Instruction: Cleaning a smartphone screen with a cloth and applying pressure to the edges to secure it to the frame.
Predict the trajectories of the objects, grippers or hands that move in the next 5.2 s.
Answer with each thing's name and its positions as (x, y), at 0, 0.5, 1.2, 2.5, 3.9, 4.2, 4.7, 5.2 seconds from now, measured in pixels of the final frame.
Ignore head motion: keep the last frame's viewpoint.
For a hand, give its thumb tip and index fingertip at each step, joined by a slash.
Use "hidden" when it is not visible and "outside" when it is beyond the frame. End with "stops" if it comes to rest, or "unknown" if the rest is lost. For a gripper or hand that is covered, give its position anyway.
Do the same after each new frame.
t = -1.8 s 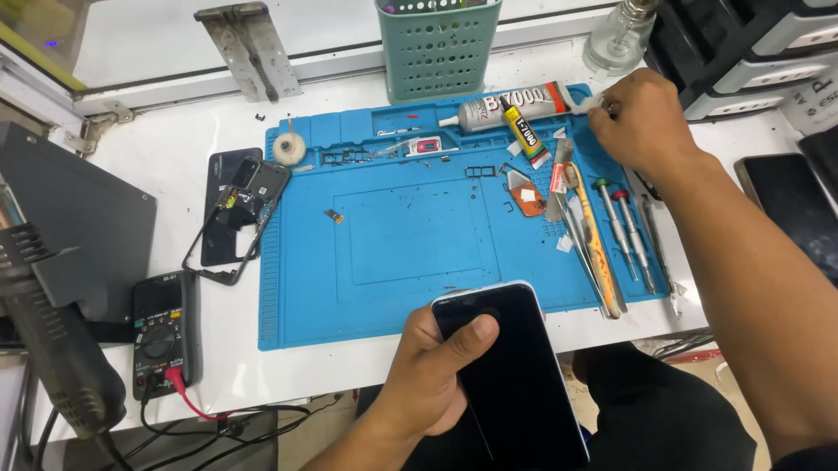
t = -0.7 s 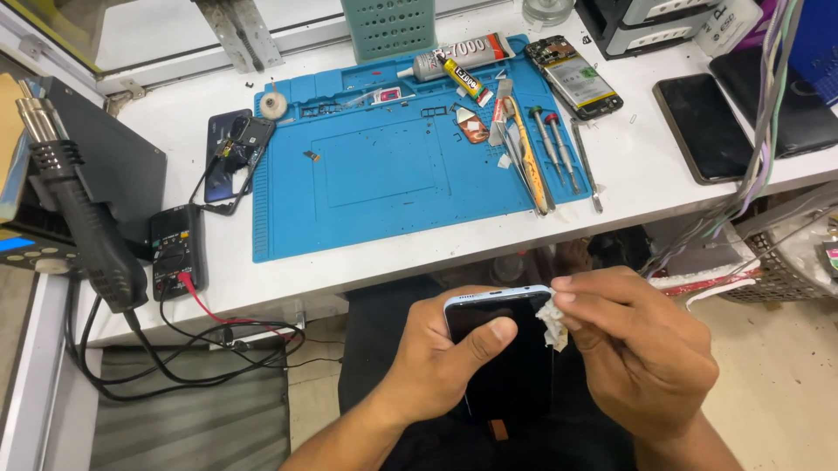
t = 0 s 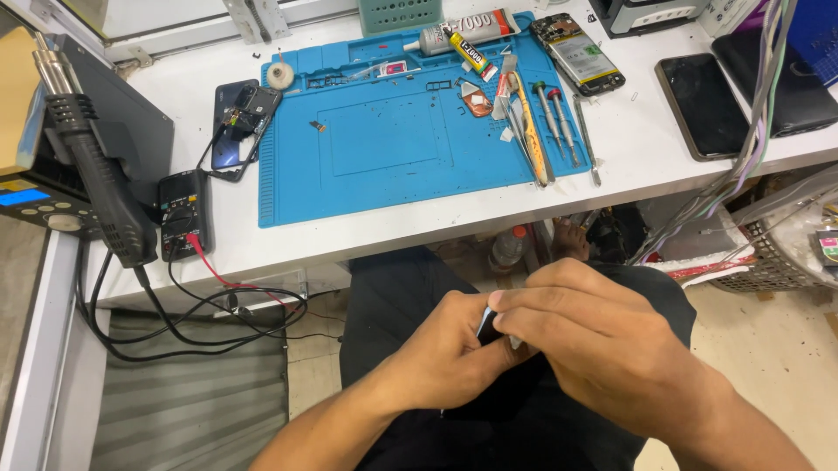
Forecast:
black-screen smartphone with light blue frame: (500, 356) (472, 308) (432, 239) (466, 222) (423, 162) (421, 144) (424, 144) (416, 143)
small crumpled white cloth: (515, 340) (470, 271) (424, 201) (480, 186) (441, 110) (459, 100) (473, 68) (437, 103)
left hand: (537, 333)/(531, 342) (505, 295)/(481, 312) (466, 209)/(470, 213) (488, 197)/(493, 199) (461, 135)/(459, 143) (444, 110)/(449, 128) (432, 93)/(442, 104) (417, 86)/(426, 95)
right hand: (532, 316)/(506, 325) (484, 268)/(459, 268) (433, 210)/(427, 206) (486, 174)/(472, 173) (451, 101)/(435, 91) (466, 95)/(455, 86) (480, 74)/(480, 60) (462, 113)/(437, 106)

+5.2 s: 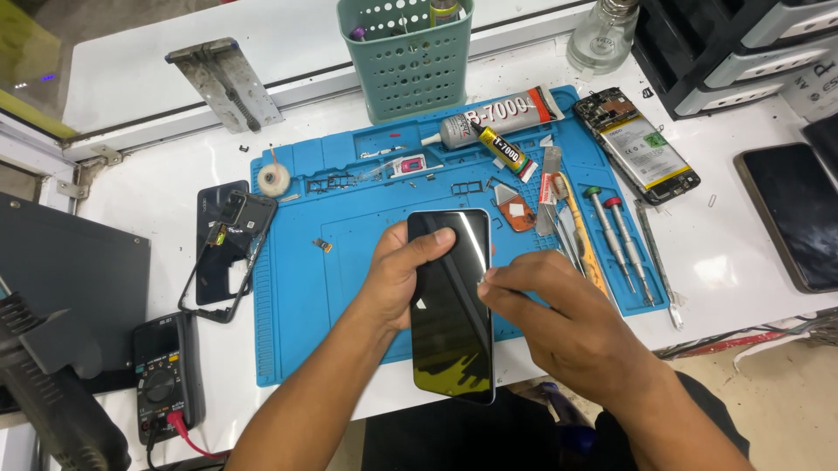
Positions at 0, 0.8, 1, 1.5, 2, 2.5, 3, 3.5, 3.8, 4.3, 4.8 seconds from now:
black-screen smartphone with light blue frame: (450, 305) (467, 327) (470, 325) (478, 319) (477, 331) (462, 360) (452, 199) (418, 198) (424, 197) (435, 205) (483, 240)
small crumpled white cloth: (483, 283) (517, 288) (527, 267) (534, 267) hidden hidden hidden (524, 280) (530, 275) (511, 283) (531, 249)
left hand: (450, 235)/(459, 234) (473, 263)/(491, 261) (477, 264)/(489, 264) (485, 264)/(479, 272) (502, 287)/(505, 289) (497, 320)/(521, 275) (483, 229)/(481, 225) (450, 215)/(438, 208) (449, 225)/(439, 196) (470, 244)/(462, 215) (512, 283)/(508, 252)
right hand: (519, 297)/(485, 292) (539, 287)/(512, 275) (540, 265)/(524, 248) (545, 265)/(528, 260) (553, 262)/(520, 251) (509, 300)/(505, 317) (487, 258)/(488, 240) (530, 280)/(525, 270) (530, 283)/(532, 259) (512, 284)/(515, 264) (532, 239)/(541, 228)

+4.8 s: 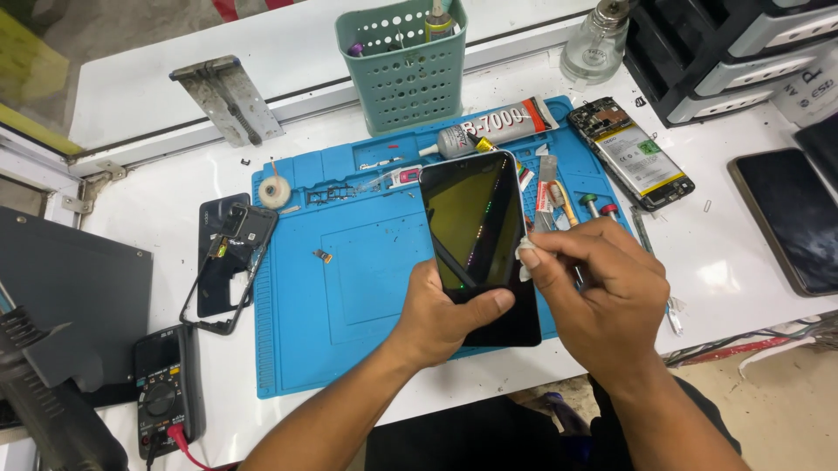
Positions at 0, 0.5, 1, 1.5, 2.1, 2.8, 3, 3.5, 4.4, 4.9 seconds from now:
black-screen smartphone with light blue frame: (479, 249) (462, 237) (423, 215) (429, 230) (470, 263) (456, 339) (438, 334) (425, 329) (417, 310) (412, 307)
small crumpled white cloth: (525, 256) (507, 265) (491, 283) (547, 302) stops
left hand: (508, 291)/(504, 260) (491, 275)/(487, 245) (452, 238)/(443, 217) (470, 253)/(461, 229) (497, 286)/(496, 279) (457, 382)/(447, 287) (454, 373)/(436, 288) (449, 368)/(420, 290) (442, 339)/(412, 272) (442, 344)/(447, 286)
right hand: (527, 246)/(535, 236) (510, 259)/(518, 246) (493, 285)/(497, 269) (505, 328)/(528, 237) (490, 338)/(506, 238) (500, 390)/(460, 305) (493, 366)/(462, 281) (521, 308)/(496, 283) (534, 325)/(512, 275) (511, 361)/(485, 287)

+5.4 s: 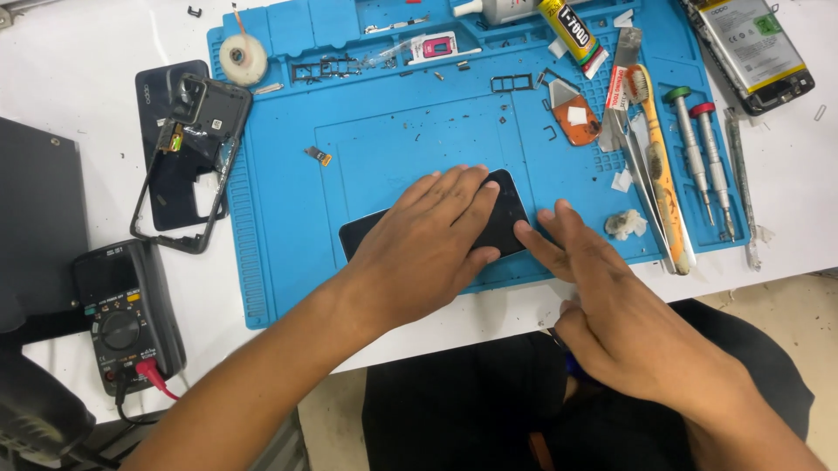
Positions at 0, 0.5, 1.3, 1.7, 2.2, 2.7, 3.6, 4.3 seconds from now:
left hand: (495, 254)/(495, 188) (493, 254)/(495, 191) (505, 259)/(465, 197) (504, 258)/(467, 201) (505, 256)/(468, 205) (500, 259)/(468, 202) (475, 269)/(443, 193) (474, 263)/(437, 212)
right hand: (569, 304)/(559, 205) (606, 261)/(595, 195) (607, 265)/(600, 208) (615, 260)/(607, 207) (609, 260)/(604, 205) (610, 261)/(606, 205) (625, 253)/(607, 205) (634, 240)/(603, 196)

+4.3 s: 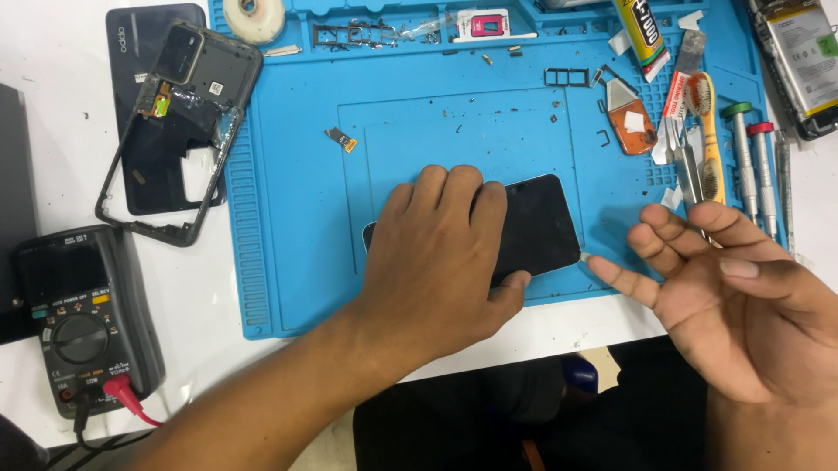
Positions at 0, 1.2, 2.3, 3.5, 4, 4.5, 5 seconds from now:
black-screen smartphone with light blue frame: (473, 241) (486, 231) (476, 251) (481, 258) (473, 261) stops
left hand: (523, 276)/(488, 216) (526, 273)/(502, 195) (512, 184)/(549, 187) (518, 208)/(553, 215) (509, 213)/(556, 215) (512, 221)/(549, 220) (503, 230)/(548, 220)
right hand: (726, 268)/(694, 216) (683, 251)/(679, 215) (682, 259)/(681, 229) (683, 279)/(680, 240) (680, 274)/(664, 243) (680, 279)/(663, 244) (685, 283)/(665, 243)

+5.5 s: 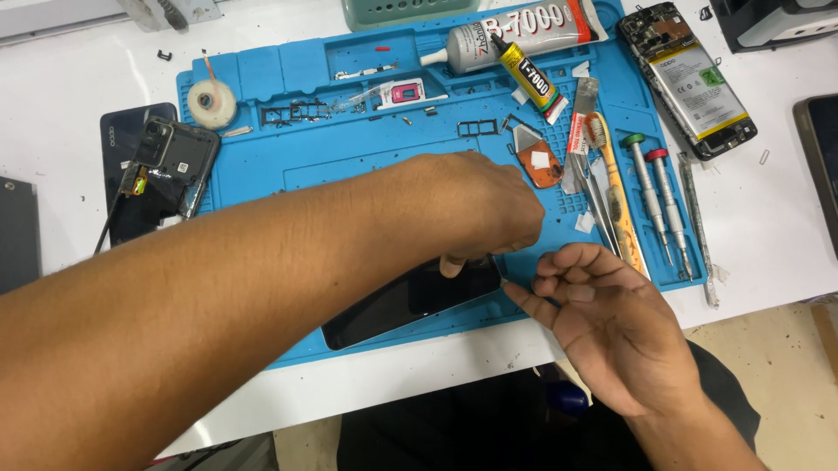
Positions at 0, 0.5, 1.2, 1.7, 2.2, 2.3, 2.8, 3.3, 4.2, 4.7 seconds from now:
left hand: (436, 270)/(467, 251) (441, 261)/(481, 249) (439, 270)/(481, 256) (437, 266)/(487, 252) (438, 267)/(488, 248) (438, 266)/(489, 249) (442, 271)/(493, 249) (441, 265)/(486, 250) (443, 276)/(487, 251) (445, 272)/(481, 246)
right hand: (577, 293)/(558, 265) (576, 310)/(561, 264) (573, 302)/(559, 270) (577, 299)/(563, 269) (578, 301)/(566, 267) (588, 299)/(569, 270) (523, 311)/(519, 267) (524, 295)/(495, 280) (593, 311)/(589, 298) (569, 332)/(567, 312)

